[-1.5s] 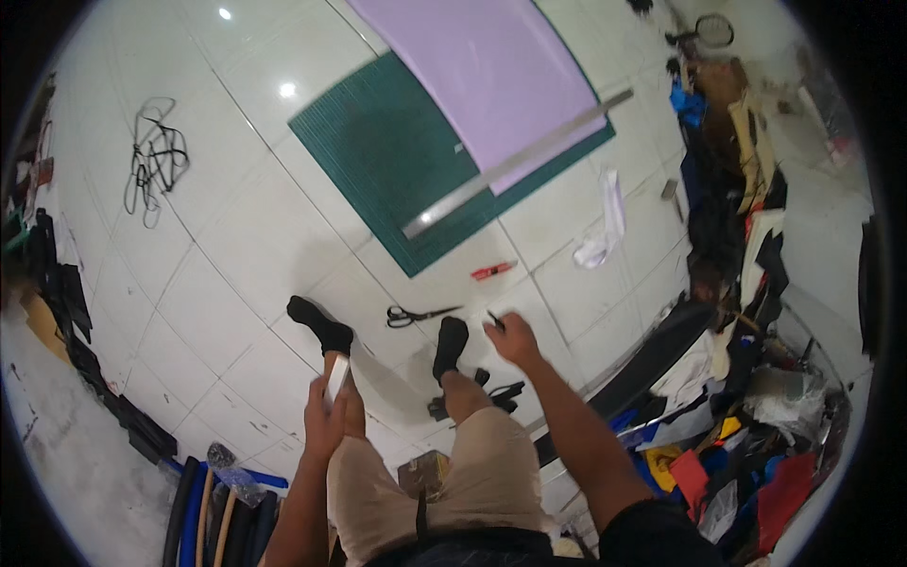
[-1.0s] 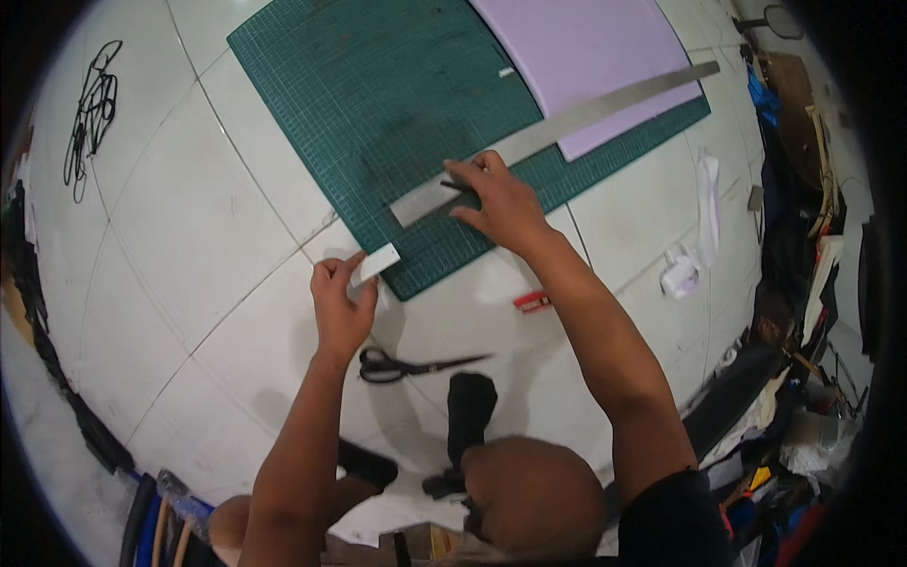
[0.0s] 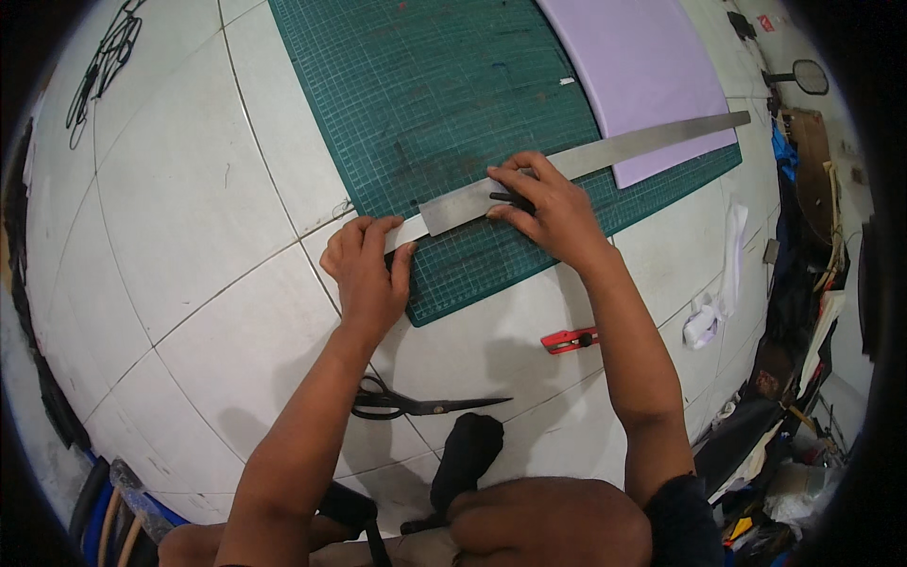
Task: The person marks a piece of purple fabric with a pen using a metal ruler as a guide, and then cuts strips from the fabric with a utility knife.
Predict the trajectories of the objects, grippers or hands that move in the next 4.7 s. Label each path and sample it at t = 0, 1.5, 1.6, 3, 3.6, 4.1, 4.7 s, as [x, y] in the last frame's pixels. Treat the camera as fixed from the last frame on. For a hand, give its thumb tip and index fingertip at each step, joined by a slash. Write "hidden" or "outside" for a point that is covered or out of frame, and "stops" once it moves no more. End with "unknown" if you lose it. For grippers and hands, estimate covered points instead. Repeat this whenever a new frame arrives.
long metal ruler: [592, 156] [603, 167] [602, 167] [606, 171] [608, 172] [607, 175] [606, 183]
small white template strip: [401, 235] [428, 232] [428, 232] [431, 235] stops
black pen: [512, 200] [525, 219] [525, 219] [531, 220] [533, 219] [536, 216] [478, 207]
left hand: [407, 247]/[397, 222] [439, 253]/[417, 224] [437, 253]/[417, 224] [432, 253]/[421, 225] [446, 256]/[424, 227] [456, 235]/[412, 224] [462, 239]/[417, 226]
right hand: [498, 214]/[495, 176] [513, 228]/[507, 189] [513, 228]/[507, 189] [515, 232]/[510, 192] [516, 234]/[512, 192] [516, 233]/[515, 194] [454, 220]/[454, 211]

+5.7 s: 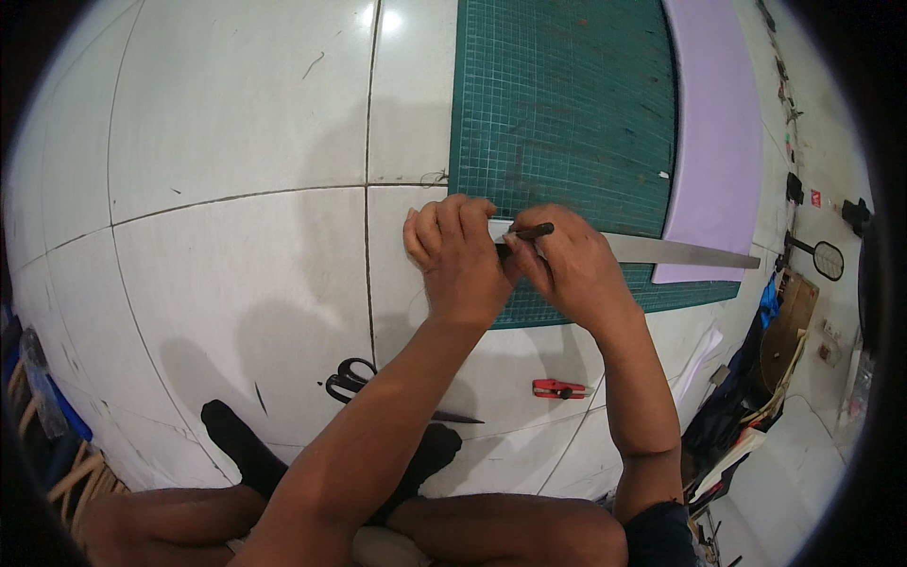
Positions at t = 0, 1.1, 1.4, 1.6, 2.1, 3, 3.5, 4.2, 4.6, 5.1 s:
black pen: [530, 234] [527, 227] [518, 230] [518, 231] [514, 229] [543, 280] [540, 278] [525, 300] stops
right hand: [517, 247]/[525, 232] [509, 244]/[519, 232] [508, 243]/[519, 231] [508, 244]/[518, 232] [506, 246]/[516, 235] [510, 260]/[517, 242] [508, 259]/[516, 242] [506, 274]/[509, 251] [503, 283]/[508, 259] [499, 273]/[507, 255]

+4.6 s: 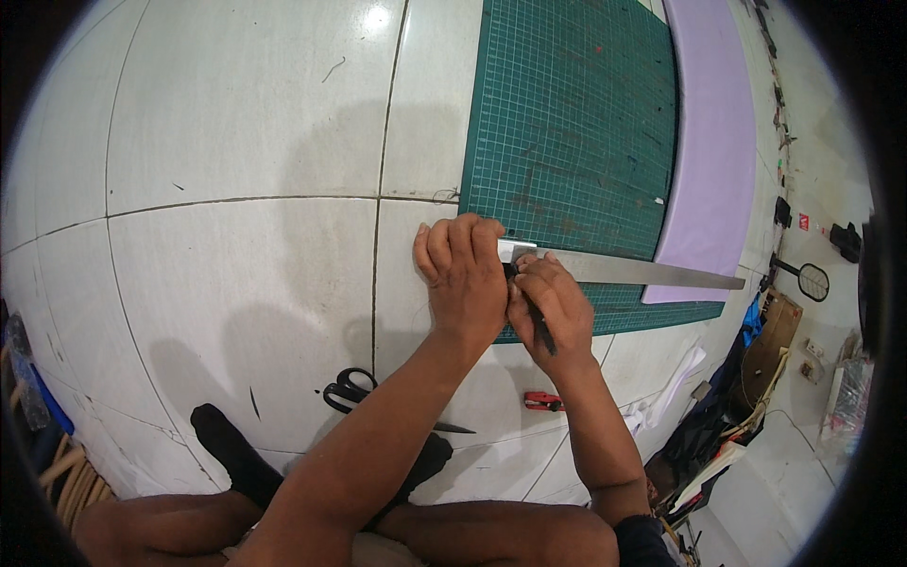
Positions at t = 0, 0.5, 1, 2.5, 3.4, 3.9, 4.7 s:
small white template strip: [506, 249] [505, 249] [504, 249] [499, 250] [485, 248] stops
black pen: [536, 315] [539, 311] [544, 301] [537, 309] [595, 333] [557, 299] [555, 299]
left hand: [495, 258]/[492, 227] [498, 261]/[491, 225] [500, 262]/[491, 226] [492, 264]/[487, 225] [501, 258]/[474, 224] stops
right hand: [514, 296]/[521, 274] [511, 287]/[521, 270] [515, 280]/[525, 264] [513, 284]/[520, 273] [586, 318]/[587, 305] [535, 292]/[549, 279] [535, 290]/[553, 276]

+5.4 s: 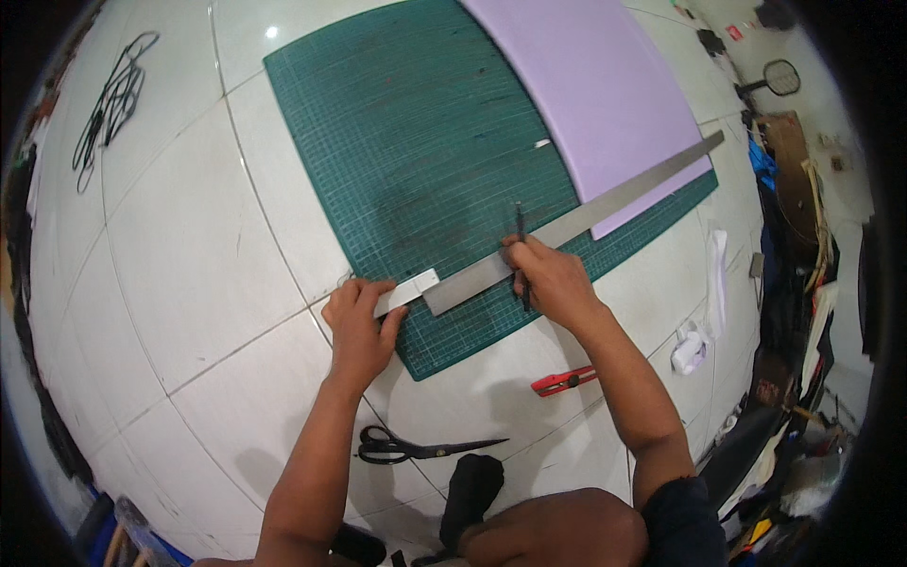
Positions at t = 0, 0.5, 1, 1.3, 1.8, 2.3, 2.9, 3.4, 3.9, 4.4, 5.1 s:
long metal ruler: [587, 215] [597, 186] [592, 177] stops
small white template strip: [404, 293] [339, 259] [337, 217] [569, 125] [761, 212] [689, 239] [676, 247] [683, 235] stops
black pen: [523, 255] [529, 241] [626, 345] [606, 426] [708, 312] [666, 277] [666, 259] [757, 99] hidden hidden hidden
black scissors: [419, 451] [419, 451] [419, 451] [419, 451] [419, 451] [419, 451] [419, 451] [419, 451] [419, 451] [469, 448] [579, 428]
left hand: [398, 313]/[387, 288] [346, 284]/[325, 266] [330, 251]/[313, 215] [519, 169]/[538, 113] [728, 228]/[713, 182] [653, 185]/[648, 159] [621, 94]/[619, 70] [616, 93]/[615, 69] [617, 77]/[612, 53] [607, 72]/[599, 50] [634, 47]/[624, 31]
right hand: [523, 279]/[513, 258] [524, 259]/[524, 241] [621, 336]/[630, 326] [614, 410]/[601, 408] [697, 311]/[690, 309] [657, 250]/[645, 256] [663, 258]/[666, 261] [761, 134]/[765, 142] [602, 448]/[594, 448] [444, 438]/[452, 456] [641, 266]/[640, 282]

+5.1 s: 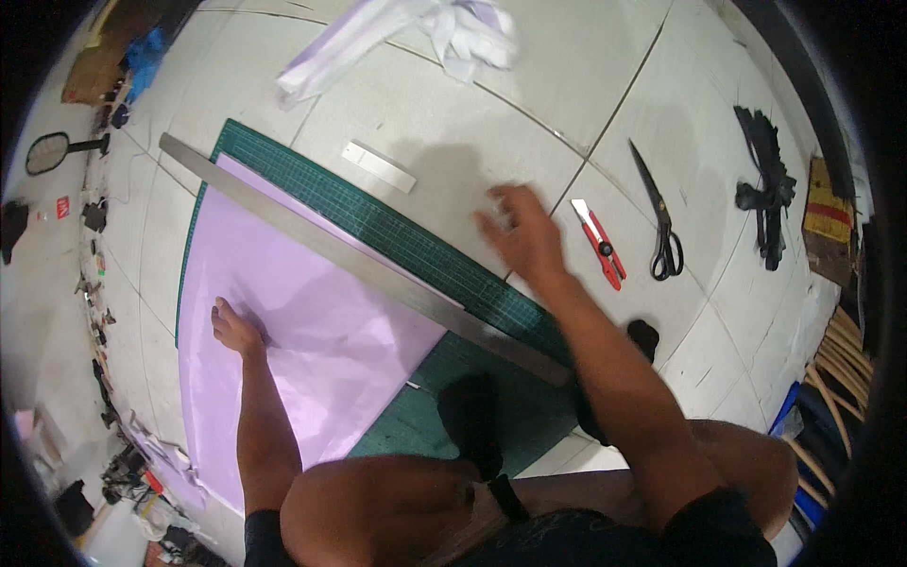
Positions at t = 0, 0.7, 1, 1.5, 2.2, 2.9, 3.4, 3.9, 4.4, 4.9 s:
long metal ruler: [354, 262] [354, 262] [354, 262] [354, 262] [354, 262] [346, 214] [357, 208] [365, 202] [381, 200] [381, 200]
small white template strip: [378, 167] [378, 167] [378, 167] [378, 167] [378, 167] [378, 167] [378, 167] [378, 167] [390, 165] [257, 129]
white and lilac fabric scrap: [411, 26] [411, 26] [408, 41] [690, 73] [732, 288] [721, 263] stops
left hand: [222, 296]/[212, 303] [390, 463]/[378, 456] [373, 451]/[359, 442] [294, 390]/[279, 374] [300, 208]/[263, 193] [267, 185]/[250, 174] [294, 201]/[253, 169] [298, 205]/[252, 171] [276, 179]/[255, 171] [274, 186]/[254, 175]
right hand: [479, 218]/[492, 195] [443, 47]/outside [464, 44]/[456, 32] [729, 89]/[711, 60] [741, 284]/[745, 238] [511, 361]/[517, 329] [502, 357]/[514, 326] [494, 351]/[507, 314] [442, 179]/[452, 154] [284, 112]/[297, 97]

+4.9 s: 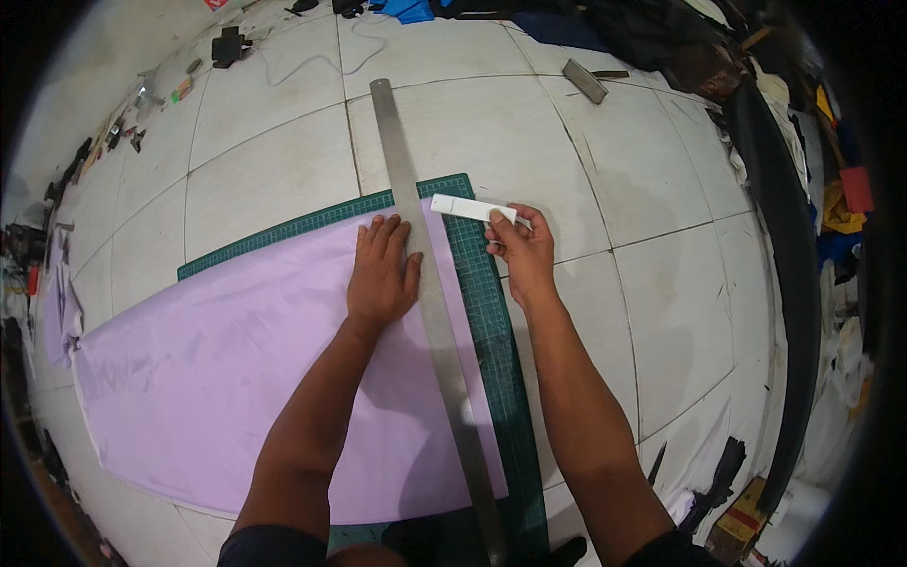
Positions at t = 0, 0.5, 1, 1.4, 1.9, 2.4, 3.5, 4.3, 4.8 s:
long metal ruler: [434, 309] [434, 309] [425, 307] [423, 308] [433, 362] [433, 362] hidden [440, 388] [440, 388]
small white template strip: [473, 210] [461, 213] [457, 213] [458, 213] [536, 392] [530, 488] [525, 487] [523, 487] [560, 476]
left hand: [413, 257]/[405, 224] [410, 259]/[403, 228] [409, 260]/[401, 229] [409, 261]/[401, 229] [410, 248]/[403, 223] [410, 286]/[393, 210] unknown
right hand: [497, 217]/[506, 207] [481, 210]/[493, 200] [475, 209]/[491, 197] [475, 208]/[490, 196] [559, 378]/[565, 365] [540, 475]/[549, 461] [536, 476]/[545, 462] [533, 475]/[543, 464] [568, 471]/[578, 461]

